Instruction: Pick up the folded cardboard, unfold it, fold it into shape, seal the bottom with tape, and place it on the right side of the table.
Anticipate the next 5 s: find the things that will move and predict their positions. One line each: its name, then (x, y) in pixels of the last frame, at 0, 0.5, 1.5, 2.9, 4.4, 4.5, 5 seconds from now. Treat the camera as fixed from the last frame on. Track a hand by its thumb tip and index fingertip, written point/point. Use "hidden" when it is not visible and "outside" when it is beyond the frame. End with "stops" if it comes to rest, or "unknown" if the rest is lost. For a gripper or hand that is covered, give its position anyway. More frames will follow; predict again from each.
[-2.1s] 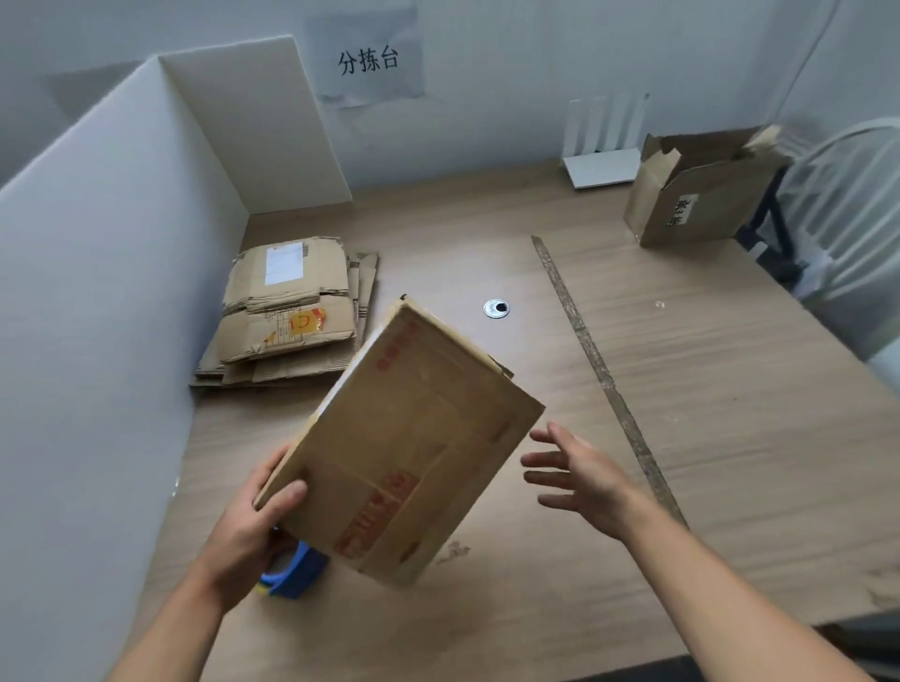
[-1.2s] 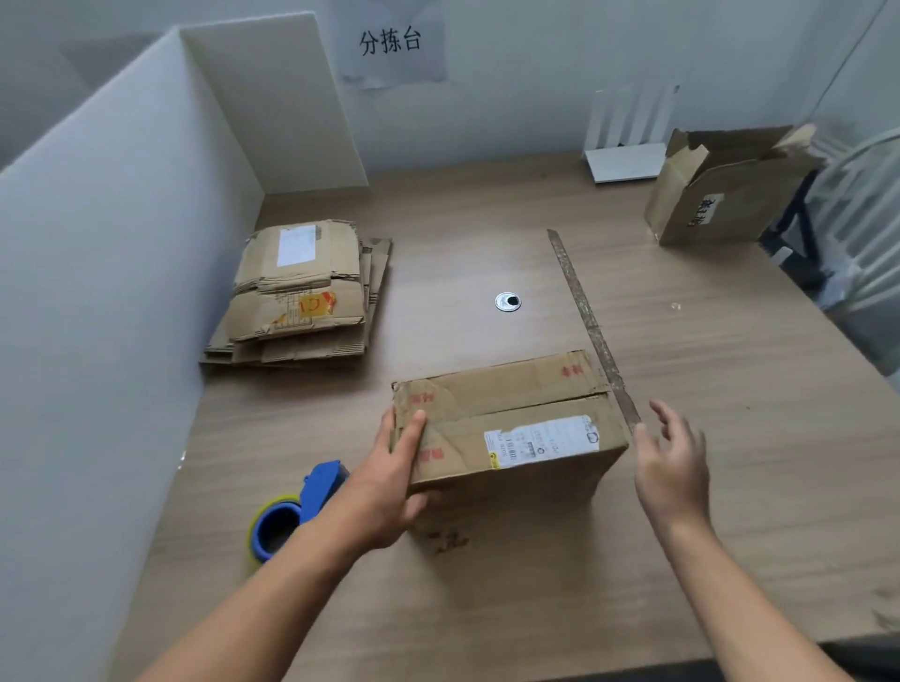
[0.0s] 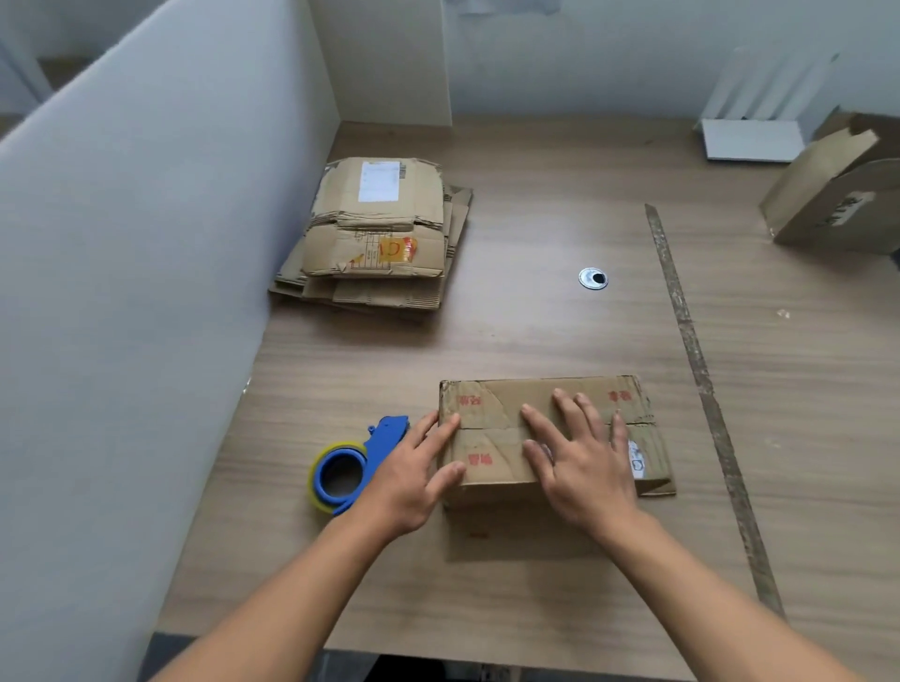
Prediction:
brown cardboard box with red print and white label: (541, 453) (538, 451) (544, 451) (587, 465) (587, 465) (587, 465) (579, 461)
blue tape dispenser with yellowish tape roll: (354, 467) (354, 467) (375, 412) (518, 410) stops
left hand: (461, 459)/(456, 407) (462, 458)/(458, 412) (385, 427)/(370, 380) (517, 440)/(545, 389) (515, 445)/(544, 390) (515, 445)/(546, 390) (522, 435)/(547, 382)
right hand: (529, 441)/(523, 407) (516, 444)/(524, 410) (523, 436)/(526, 411) (708, 414)/(710, 424) (642, 418)/(649, 434) (641, 412)/(642, 433) (644, 413)/(639, 415)

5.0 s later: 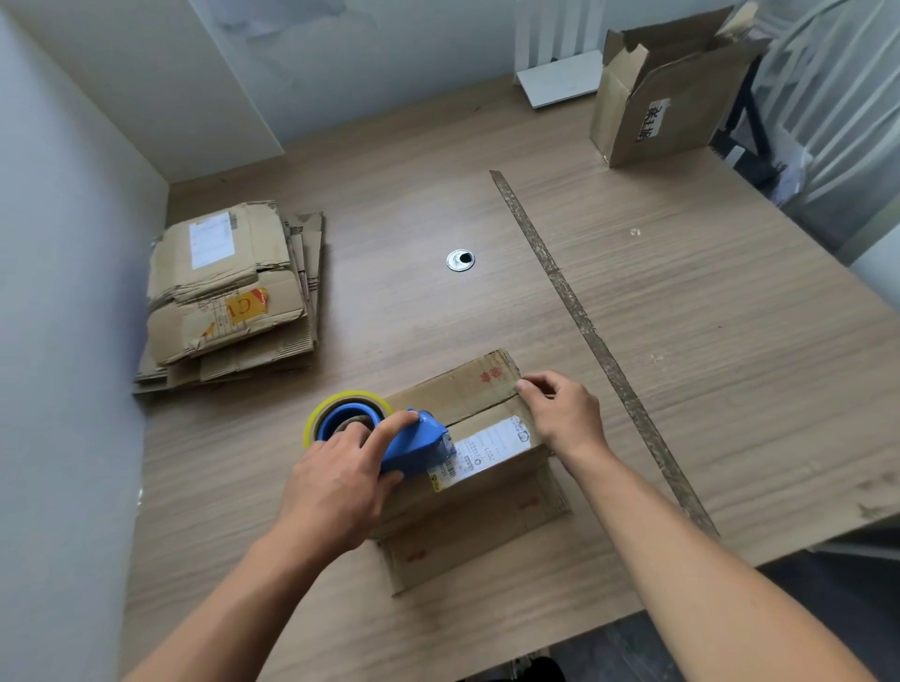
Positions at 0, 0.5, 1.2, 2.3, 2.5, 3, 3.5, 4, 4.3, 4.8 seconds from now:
brown cardboard box with red print and white label: (464, 457) (460, 461) (449, 462) (425, 466) (419, 466) (409, 468) (405, 466) (403, 467) (391, 468) (418, 456)
blue tape dispenser with yellowish tape roll: (380, 436) (399, 438) (337, 474) (191, 541) (190, 536) (183, 532) (199, 534) (217, 534) (235, 531) (230, 535)
left hand: (401, 455)/(404, 395) (398, 437)/(411, 374) (349, 463)/(373, 411) (209, 524)/(245, 477) (217, 523)/(244, 473) (203, 516)/(234, 471) (213, 524)/(248, 487) (227, 524)/(256, 494) (248, 521)/(277, 491) (243, 524)/(273, 497)
right hand: (519, 382)/(519, 384) (513, 378)/(519, 358) (497, 381)/(495, 371) (487, 382)/(494, 368) (446, 390)/(483, 366) (415, 474)/(415, 407) (416, 468)/(405, 426) (417, 467)/(403, 421) (412, 462)/(395, 425) (321, 547)/(340, 495)

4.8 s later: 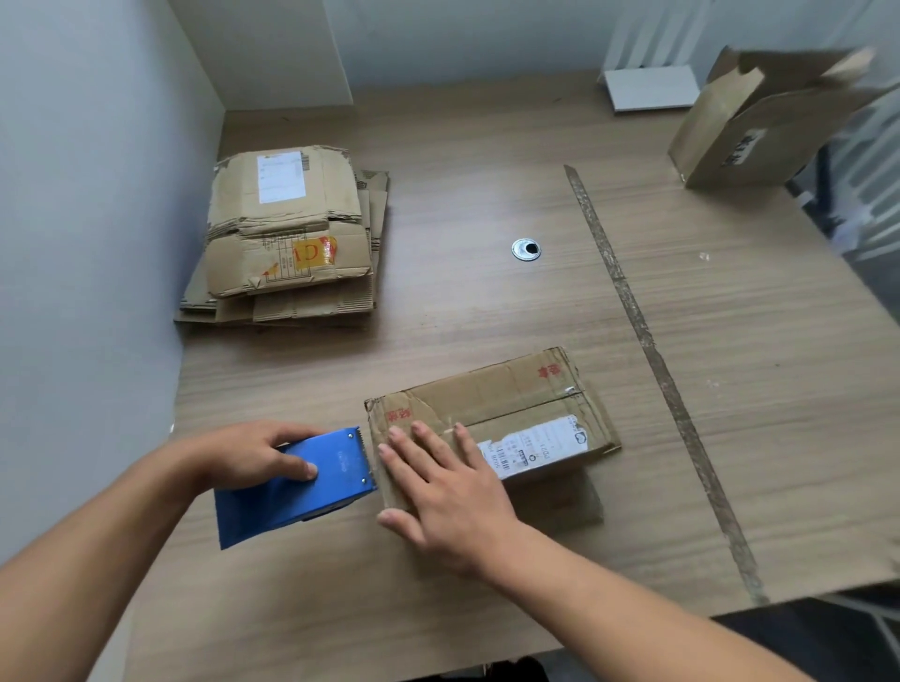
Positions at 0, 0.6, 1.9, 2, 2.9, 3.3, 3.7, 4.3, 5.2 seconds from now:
brown cardboard box with red print and white label: (489, 439) (497, 446) (503, 435) (501, 435) (503, 434) (503, 423) (484, 383) (468, 383) (465, 384)
blue tape dispenser with yellowish tape roll: (295, 485) (313, 483) (273, 506) (295, 501) (295, 503) (292, 480) (308, 474) (334, 436) (409, 494)
left hand: (315, 477)/(335, 454) (331, 474)/(349, 452) (289, 501)/(316, 469) (311, 489)/(333, 462) (314, 481)/(314, 471) (296, 455)/(296, 424) (310, 458)/(300, 407) (339, 469)/(324, 389) (402, 509)/(428, 420)
right hand: (384, 512)/(396, 463) (578, 429)/(575, 382) (420, 482)/(419, 434) (420, 484)/(418, 432) (407, 485)/(420, 414) (397, 504)/(402, 413) (460, 522)/(447, 452) (505, 497)/(445, 443) (524, 409)/(531, 427)

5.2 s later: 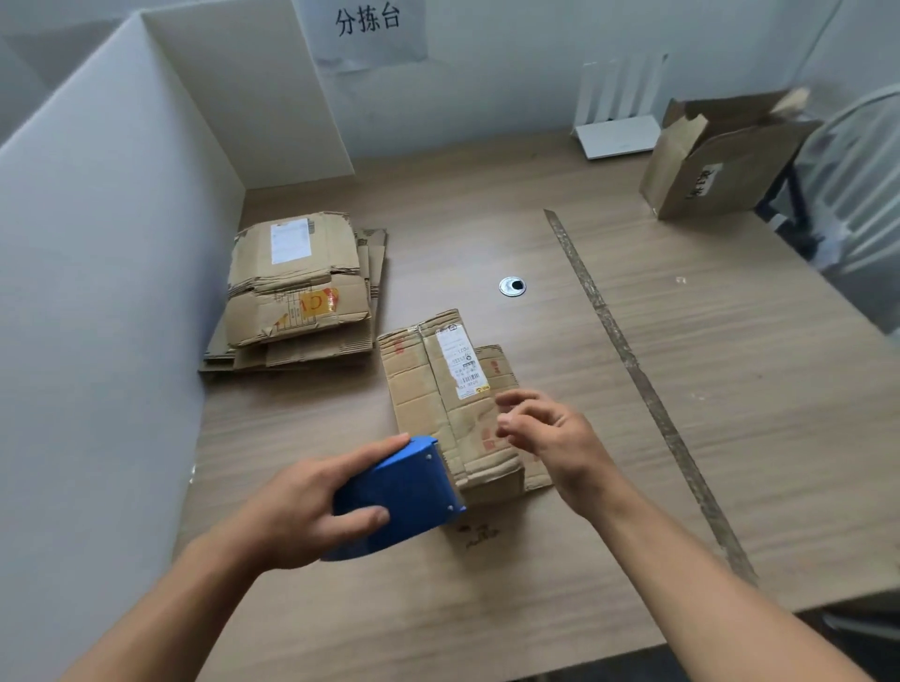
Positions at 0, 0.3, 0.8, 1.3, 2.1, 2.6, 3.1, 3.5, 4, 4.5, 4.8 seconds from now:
blue tape dispenser with yellowish tape roll: (391, 499) (341, 520) (347, 530) (361, 524) (368, 520) stops
left hand: (384, 513)/(406, 433) (353, 518)/(385, 463) (355, 527)/(389, 476) (373, 515)/(401, 490) (385, 507)/(413, 482) (388, 509)/(411, 481) (388, 507)/(415, 477) stops
right hand: (497, 422)/(500, 436) (556, 449)/(567, 468) (549, 450)/(559, 463) (544, 462)/(548, 485) (528, 478)/(540, 487) (530, 482)/(523, 473) (520, 483)/(520, 471) (533, 480)/(533, 466) (527, 482)/(530, 469) stops

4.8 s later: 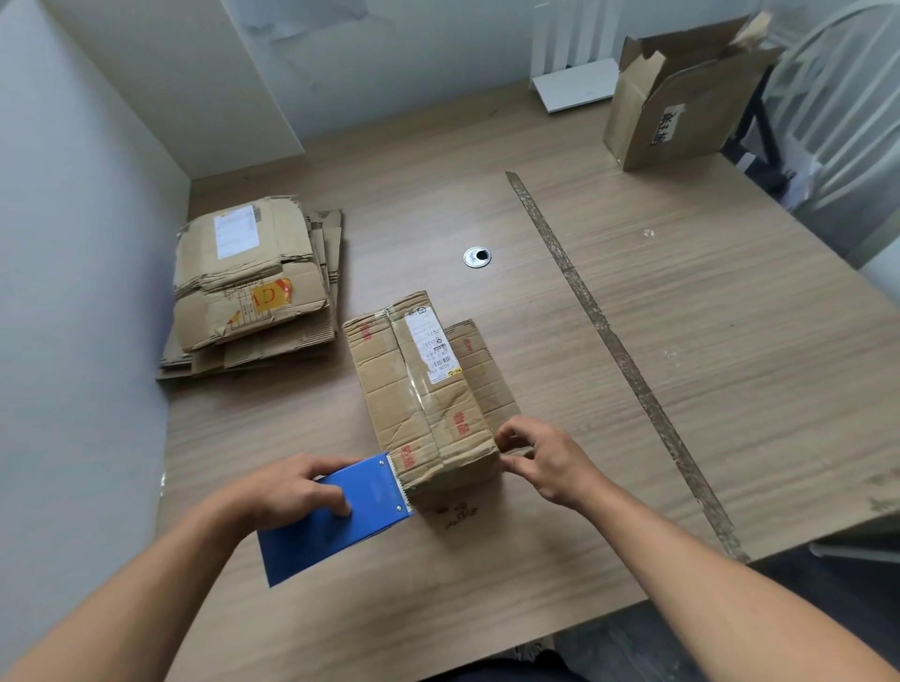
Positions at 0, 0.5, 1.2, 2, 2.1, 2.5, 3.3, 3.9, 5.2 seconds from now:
brown cardboard box with red print and white label: (427, 394) (426, 394) (426, 395) (414, 391) (413, 390) (412, 390) (412, 395) (409, 393) (417, 391)
blue tape dispenser with yellowish tape roll: (333, 518) (333, 517) (300, 536) (258, 557) (268, 557) (320, 542) (330, 543) (277, 523) (286, 524)
left hand: (349, 504)/(384, 465) (348, 507)/(382, 469) (316, 531)/(352, 488) (274, 543)/(309, 520) (286, 541)/(319, 519) (341, 524)/(357, 512) (356, 510)/(352, 484) (322, 517)/(308, 482) (400, 489)/(388, 501)
right hand: (497, 462)/(496, 450) (482, 462)/(491, 432) (442, 477)/(416, 444) (439, 468)/(412, 440) (440, 468)/(413, 440) (439, 473)/(412, 444) (424, 488)/(396, 446) (411, 491)/(400, 453) (449, 420)/(446, 375)

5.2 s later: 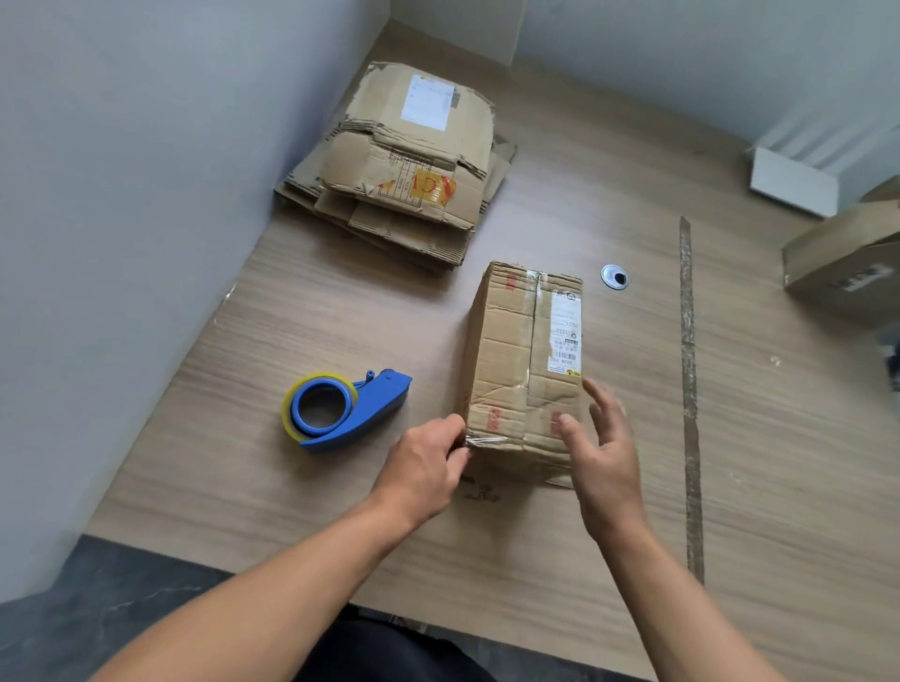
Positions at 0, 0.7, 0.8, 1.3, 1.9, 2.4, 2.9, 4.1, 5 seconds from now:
brown cardboard box with red print and white label: (523, 368) (540, 374) (539, 375) (546, 374) (560, 445) (542, 445) (540, 471) (547, 470) (600, 449)
left hand: (467, 446)/(455, 451) (497, 431)/(484, 432) (486, 431)/(482, 440) (490, 426)/(490, 428) (462, 424)/(470, 442) (523, 444)/(442, 402) (461, 414)/(470, 414) (542, 448)/(460, 364) (521, 362)/(493, 331)
right hand: (553, 419)/(577, 379) (532, 440)/(582, 408) (540, 444)/(577, 411) (529, 440)/(576, 402) (591, 424)/(649, 377) (542, 421)/(631, 376) (601, 441)/(640, 410) (572, 448)/(666, 464) (744, 449)/(708, 444)

